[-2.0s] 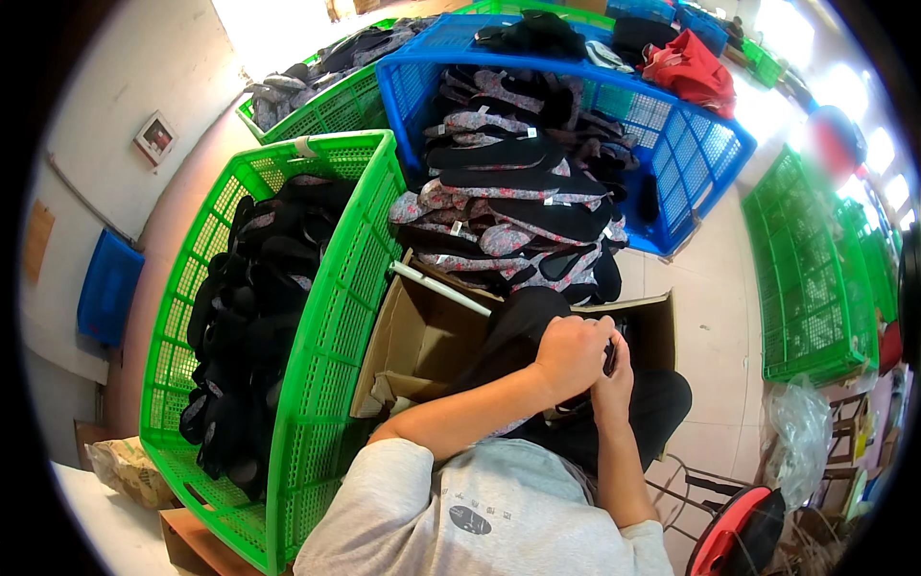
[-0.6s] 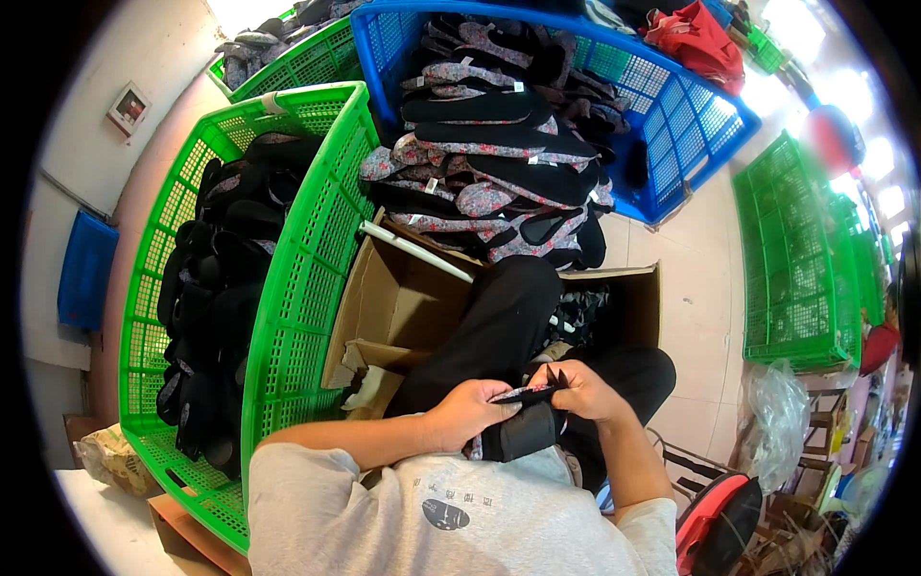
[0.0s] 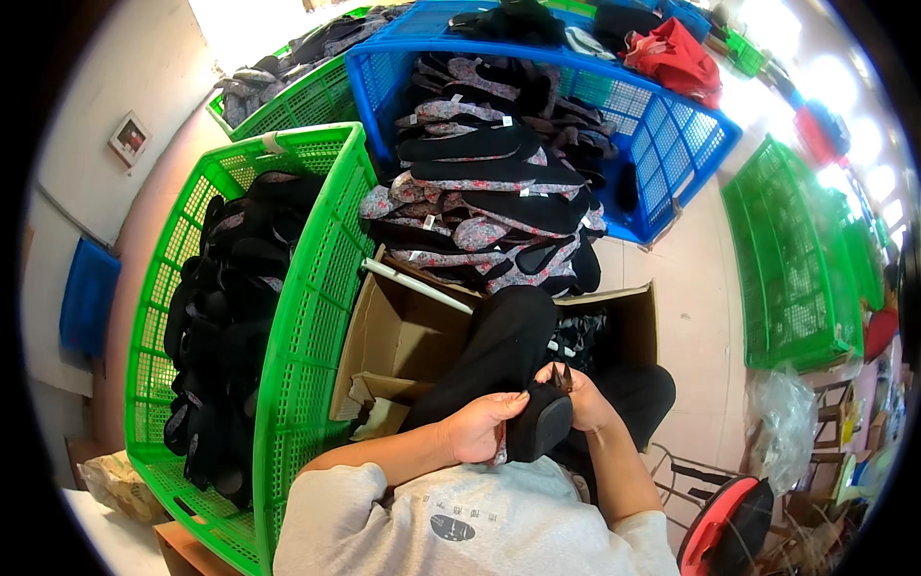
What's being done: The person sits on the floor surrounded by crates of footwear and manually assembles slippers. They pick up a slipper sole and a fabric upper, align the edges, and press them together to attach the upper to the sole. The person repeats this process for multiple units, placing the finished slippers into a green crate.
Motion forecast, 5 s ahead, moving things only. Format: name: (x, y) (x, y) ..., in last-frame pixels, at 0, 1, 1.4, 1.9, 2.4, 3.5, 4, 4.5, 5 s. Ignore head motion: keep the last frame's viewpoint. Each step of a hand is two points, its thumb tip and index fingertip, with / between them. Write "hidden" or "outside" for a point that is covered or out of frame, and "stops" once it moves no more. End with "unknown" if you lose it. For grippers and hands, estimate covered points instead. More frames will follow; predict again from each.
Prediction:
black slipper with floral lining: (535, 422) (509, 371) (503, 370) (510, 364) (515, 367) (515, 376) (514, 375) (513, 372) (511, 368)
small dark thread snips: (561, 379) (540, 382) (540, 387) (532, 387) (535, 385) (544, 346) (543, 343) (552, 352) (549, 377)
left hand: (523, 393)/(545, 404) (516, 342)/(514, 306) (504, 343)/(497, 323) (514, 359)/(511, 323) (520, 344)/(521, 329) (540, 321)/(539, 319) (541, 321)/(541, 319) (551, 299)/(548, 298) (570, 273)/(578, 267)
right hand: (541, 393)/(539, 381) (530, 380)/(519, 374) (520, 395)/(523, 386) (528, 393)/(540, 403) (529, 391)/(540, 400) (547, 354)/(553, 347) (544, 349)/(549, 347) (542, 356)/(549, 351) (533, 378)/(543, 371)

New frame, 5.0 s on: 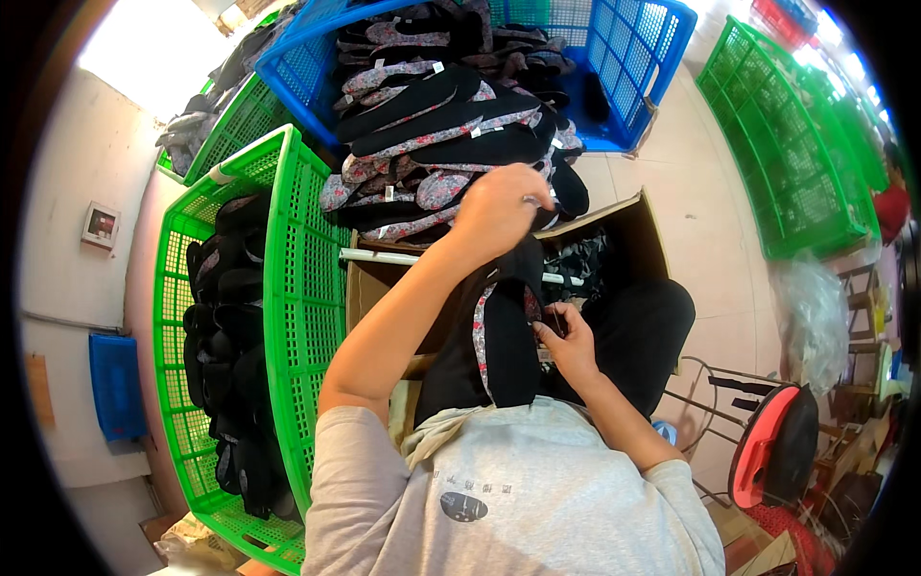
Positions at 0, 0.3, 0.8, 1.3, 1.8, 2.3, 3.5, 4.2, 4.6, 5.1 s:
black slipper with floral lining: (509, 320) (508, 319) (525, 320) (531, 326) (508, 324) (505, 321) (483, 278) (508, 284) (499, 277) (578, 275)
small dark thread snips: (551, 320) (551, 322) (549, 327) (550, 333) (561, 327) (552, 325) (562, 326) (576, 309) (577, 310) hidden
left hand: (538, 206)/(545, 197) (474, 246)/(475, 240) (509, 307)/(505, 296) (526, 327)/(519, 316) (464, 318)/(461, 317) (470, 314)/(460, 306) (460, 290)/(452, 276) (481, 285)/(477, 291) (468, 280)/(473, 278) (582, 296)/(576, 288)
right hand: (535, 325)/(544, 315) (533, 326)/(540, 317) (531, 326)/(534, 321) (529, 331)/(531, 326) (545, 329)/(558, 329) (537, 326)/(549, 327) (541, 327)/(547, 311) (561, 298)/(550, 311) (564, 299)/(550, 310) (632, 295)/(634, 270)

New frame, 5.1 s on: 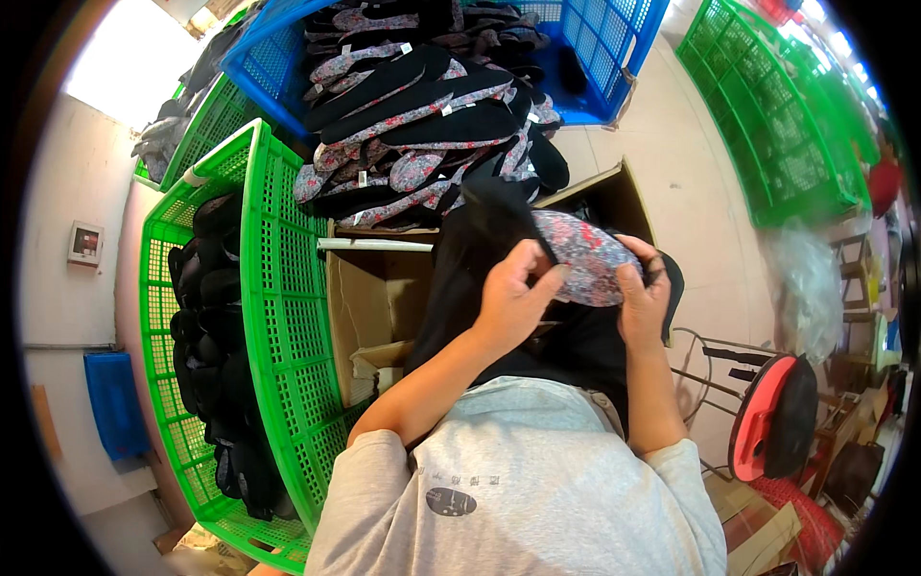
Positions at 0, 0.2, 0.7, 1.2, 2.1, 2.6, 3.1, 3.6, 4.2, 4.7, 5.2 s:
black slipper with floral lining: (558, 248) (582, 268) (523, 301) (502, 315) (493, 266) (497, 277) (502, 279) (498, 281) (506, 294) (496, 320) (500, 324)
small dark thread snips: hidden hidden hidden (521, 300) (519, 227) (517, 251) (519, 250) (586, 247) (522, 255) (530, 273) (526, 271)
left hand: (563, 270)/(558, 262) (571, 268)/(579, 256) (496, 287)/(499, 294) (481, 287)/(472, 290) (475, 285)/(465, 274) (486, 302)/(472, 297) (489, 295)/(477, 296) (449, 282)/(440, 279) (482, 274)/(475, 255) (469, 312)/(466, 290) (483, 295)/(482, 278)
right hand: (617, 266)/(617, 240) (611, 288)/(622, 257) (522, 335)/(521, 301) (500, 312)/(505, 297) (489, 236)/(491, 240) (493, 249)/(501, 250) (495, 248)/(500, 246) (548, 257)/(546, 238) (510, 276)/(506, 235) (521, 293)/(504, 273) (508, 292)/(501, 268)

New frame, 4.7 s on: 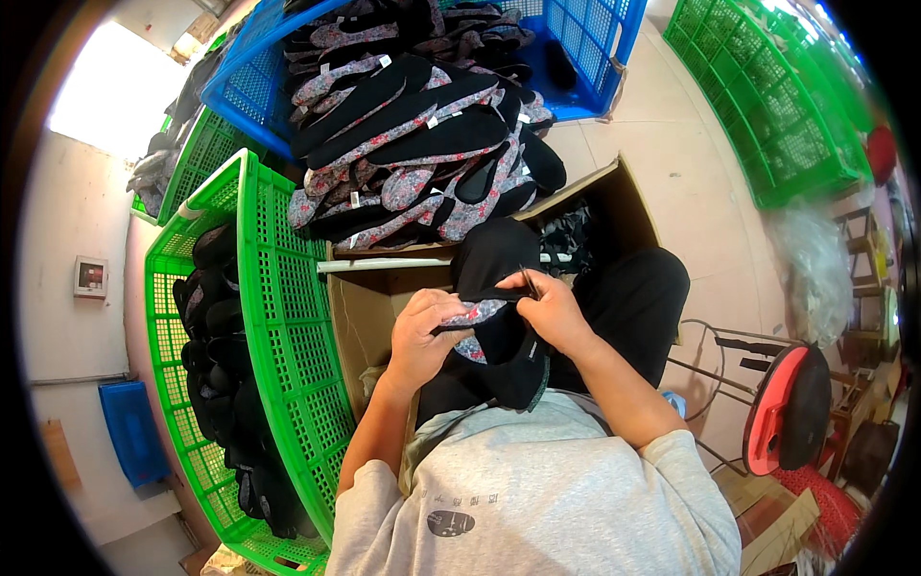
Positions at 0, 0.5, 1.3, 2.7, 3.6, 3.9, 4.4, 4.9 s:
black slipper with floral lining: (498, 337) (502, 342) (501, 342) (498, 343) (511, 331) (495, 347) (481, 341) (462, 309)
small dark thread snips: (530, 285) (525, 284) (545, 273) (508, 290) (532, 306) (520, 312) (506, 289) (481, 287)
left hand: (470, 331)/(464, 311) (482, 315)/(479, 299) (487, 283)/(481, 281) (487, 276)/(482, 272) (523, 288)/(529, 266) (482, 349)/(484, 319) (464, 340)/(469, 310) (434, 274)/(431, 267)
right hand: (522, 307)/(503, 288) (509, 307)/(500, 283) (524, 279)/(515, 263) (507, 303)/(509, 292) (508, 311)/(514, 307) (500, 317)/(511, 316) (485, 302)/(498, 300) (465, 304)/(481, 300)

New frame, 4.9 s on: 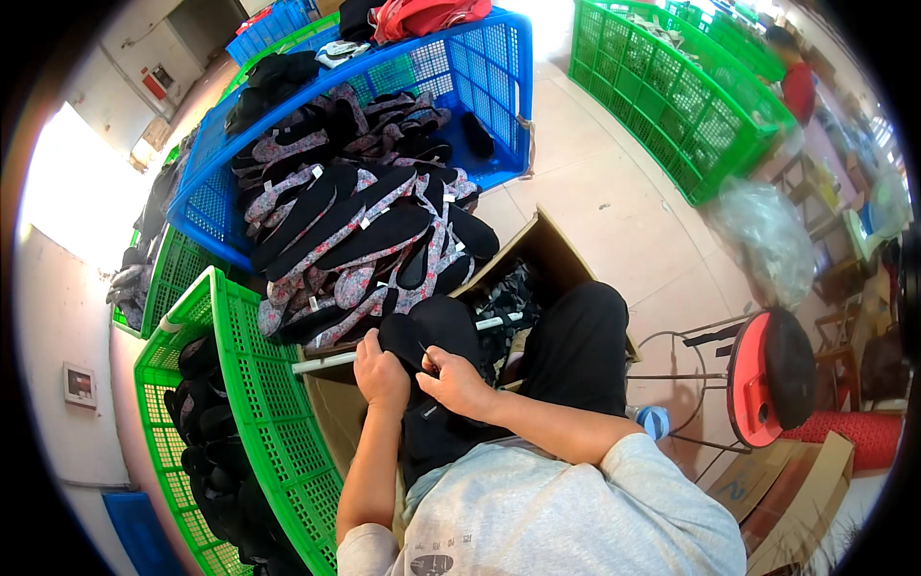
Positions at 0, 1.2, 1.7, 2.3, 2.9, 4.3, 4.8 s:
black slipper with floral lining: (420, 383) (426, 411) (416, 407) (416, 401) (442, 429) (401, 381) (411, 418)
small dark thread snips: (430, 360) (465, 368) (473, 367) (485, 371) (475, 409) (478, 390) (489, 391)
left hand: (392, 357)/(388, 352) (355, 378)/(366, 336) (361, 368)/(347, 344) (339, 377)/(335, 360) (458, 460)/(452, 442) (344, 376)/(352, 360) (474, 431)/(469, 410)
right hand: (419, 377)/(432, 371) (445, 392)/(457, 388) (457, 385)/(451, 373) (462, 376)/(454, 371) (461, 422)/(448, 424) (463, 414)/(448, 375) (465, 398)/(449, 389)

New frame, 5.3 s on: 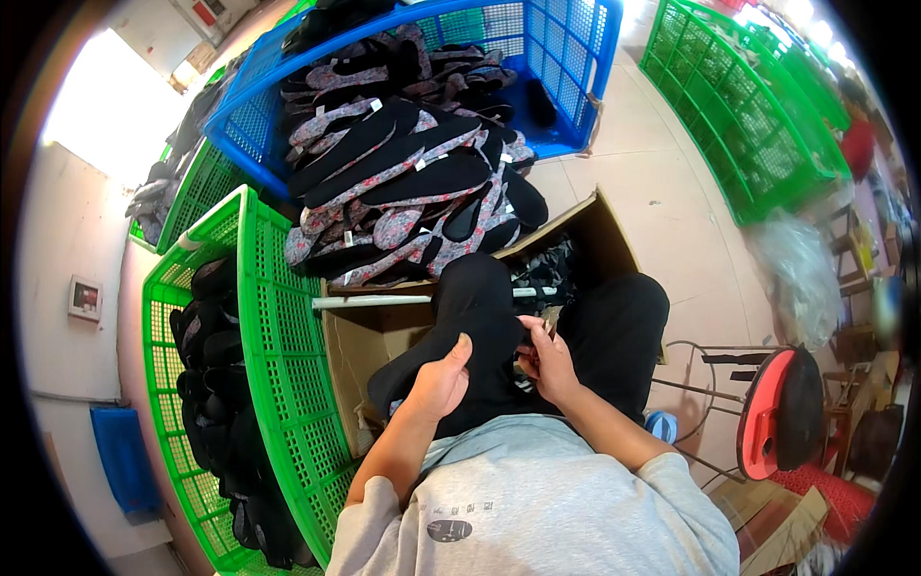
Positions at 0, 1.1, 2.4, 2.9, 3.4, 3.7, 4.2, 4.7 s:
black slipper with floral lining: (446, 354) (535, 278) (522, 348) (514, 339) (143, 256) (173, 307) stops
small dark thread snips: (550, 325) hidden hidden hidden (534, 355) (536, 351) (542, 335) (548, 333)
left hand: (465, 335)/(485, 323) (520, 346)/(517, 340) (456, 324)/(452, 312) (440, 350)/(442, 342) (173, 362)/(168, 346) (298, 310)/(296, 294) (376, 296)/(367, 279) (386, 280)/(383, 263)
right hand: (532, 325)/(513, 322) (540, 336)/(514, 330) (555, 355)/(527, 360) (554, 343)/(537, 347) (539, 336)/(529, 337) stops

